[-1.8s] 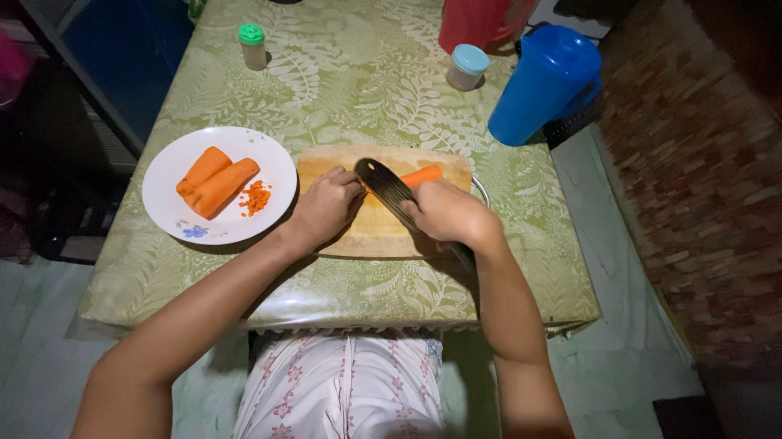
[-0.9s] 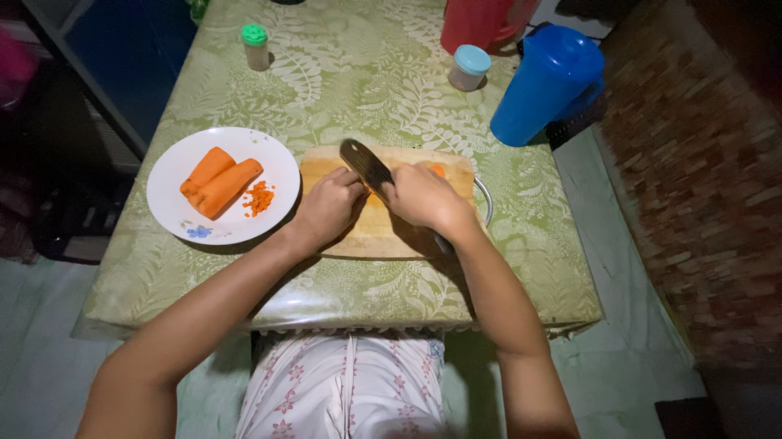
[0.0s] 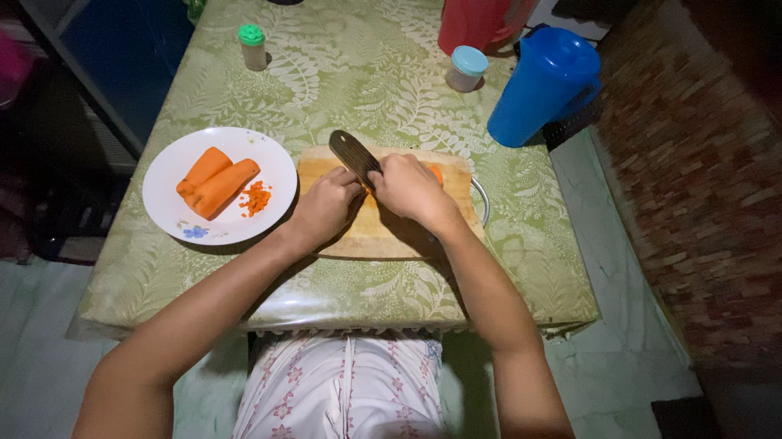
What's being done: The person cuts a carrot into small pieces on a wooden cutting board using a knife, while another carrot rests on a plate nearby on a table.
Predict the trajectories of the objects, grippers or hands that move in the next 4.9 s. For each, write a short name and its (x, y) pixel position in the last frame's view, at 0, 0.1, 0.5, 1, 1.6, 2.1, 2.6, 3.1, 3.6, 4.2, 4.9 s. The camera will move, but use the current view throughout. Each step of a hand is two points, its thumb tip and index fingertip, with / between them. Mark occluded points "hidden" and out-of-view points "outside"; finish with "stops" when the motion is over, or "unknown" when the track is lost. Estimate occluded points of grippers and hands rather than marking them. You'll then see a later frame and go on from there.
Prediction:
black cleaver knife: (371, 174) (366, 168) (372, 177) (409, 213) (371, 172) (377, 179) (409, 209) (366, 166) (384, 186) (400, 205) (367, 167)
right hand: (372, 175)/(387, 180) (367, 169)/(380, 177) (374, 177)/(386, 184) (410, 217)/(427, 234) (370, 173)/(385, 179) (379, 180)/(394, 186) (412, 212)/(429, 227) (368, 168)/(384, 177) (382, 190)/(400, 194) (400, 207)/(419, 224) (370, 170)/(385, 179)

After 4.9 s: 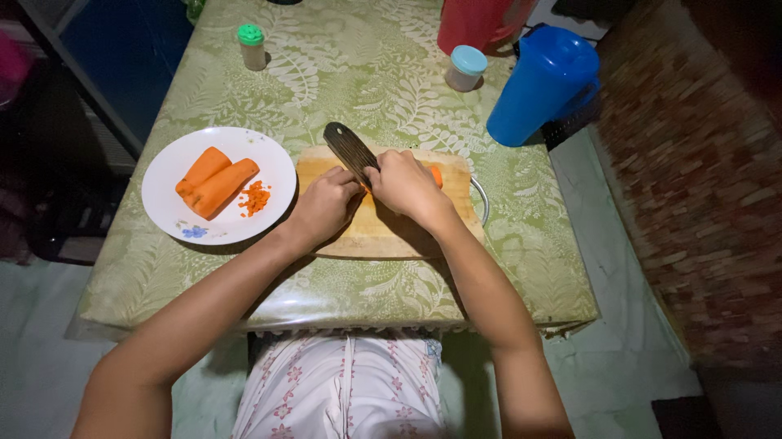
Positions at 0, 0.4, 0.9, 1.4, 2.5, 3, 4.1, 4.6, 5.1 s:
black cleaver knife: (367, 167) (401, 206) (395, 199) (368, 166) (409, 214) (377, 182) (387, 189) (420, 166) (437, 142)
bunch of thin carrot strips: (365, 190) (365, 191) (366, 192) (366, 192) (369, 192) (368, 194) (368, 195) (382, 198) (383, 200)
left hand: (361, 197)/(362, 191) (362, 196)/(361, 193) (361, 196)/(361, 193) (362, 198)/(366, 191) (365, 201)/(362, 200) (364, 201)/(367, 196) (362, 201)/(361, 199) (352, 186)/(353, 164) (363, 203)/(366, 198)
right hand: (370, 171)/(384, 179) (401, 211)/(420, 227) (392, 202)/(405, 208) (372, 170)/(387, 180) (409, 218)/(429, 234) (376, 183)/(393, 189) (386, 189)/(403, 197) (425, 163)/(441, 193) (441, 137)/(448, 164)

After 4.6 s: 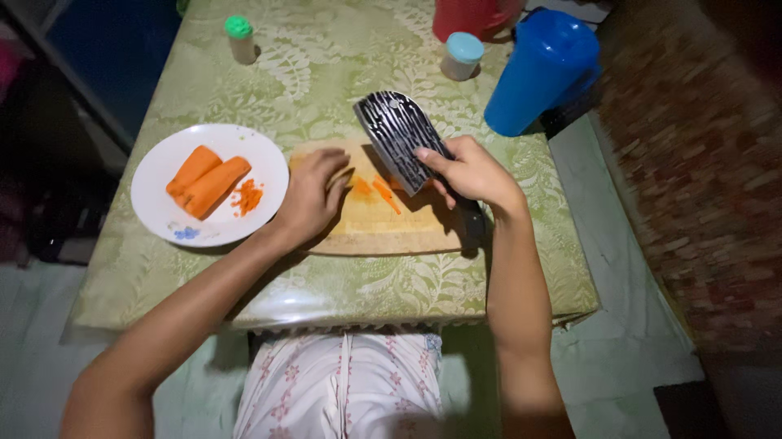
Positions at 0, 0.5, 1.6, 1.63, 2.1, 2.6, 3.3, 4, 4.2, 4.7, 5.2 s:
black cleaver knife: (413, 156) (431, 132) (414, 132) (414, 131) (415, 133) (412, 154) (411, 171) (395, 182) (393, 183) (395, 180) (389, 183)
bunch of thin carrot strips: (376, 190) (377, 192) (376, 187) (375, 186) (368, 184) (357, 186) stops
left hand: (345, 179)/(346, 157) (358, 196)/(360, 190) (386, 198)/(376, 183) (385, 196)/(377, 184) (370, 186)/(368, 184) (353, 200)/(345, 178) (342, 190)/(342, 181) (346, 193)/(345, 184) (347, 192)/(346, 184) (362, 198)/(350, 186) (357, 195)/(355, 182)
right hand: (418, 153)/(435, 183) (434, 127)/(441, 154) (418, 126)/(427, 153) (418, 126)/(427, 154) (417, 128)/(428, 157) (417, 152)/(423, 176) (413, 169)/(420, 188) (397, 185)/(409, 196) (397, 189)/(404, 193) (396, 180)/(409, 186) (392, 181)/(405, 189)

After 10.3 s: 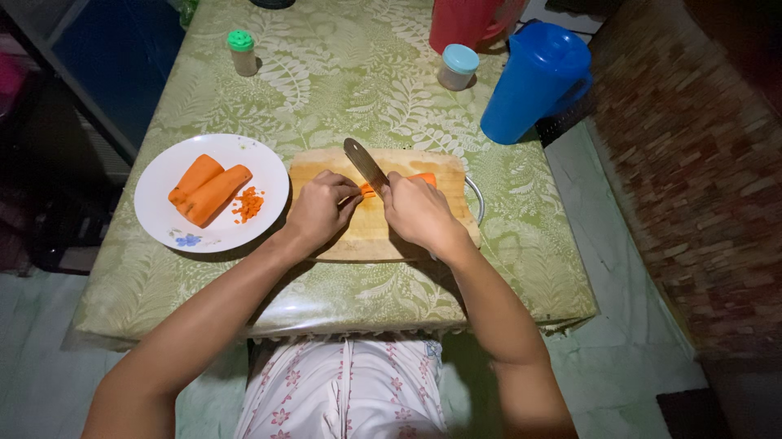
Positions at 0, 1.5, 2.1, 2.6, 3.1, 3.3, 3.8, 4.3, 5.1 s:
left hand: (358, 199)/(357, 193) (358, 198)/(351, 190) (362, 198)/(361, 190) (362, 199)/(361, 194) (365, 198)/(360, 188) (366, 198)/(358, 186) (367, 208)/(327, 179) (369, 216)/(342, 181) (359, 203)/(347, 192)

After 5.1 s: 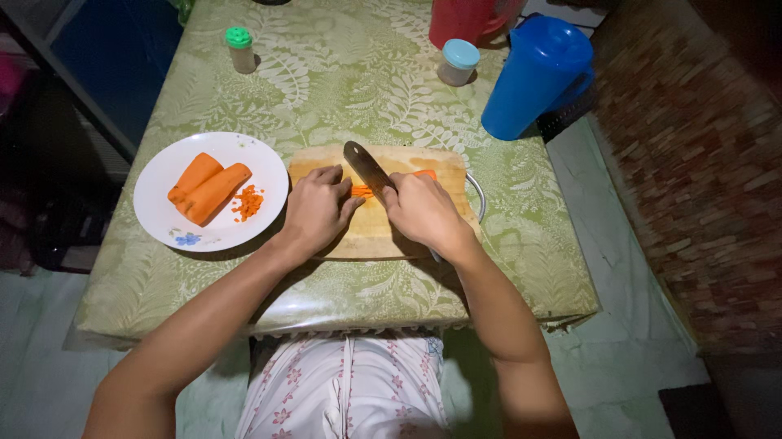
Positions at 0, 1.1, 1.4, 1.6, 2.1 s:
left hand: (359, 202)/(347, 191) (361, 196)/(360, 189) (360, 198)/(361, 191) (360, 199)/(362, 191) (362, 200)/(361, 199)

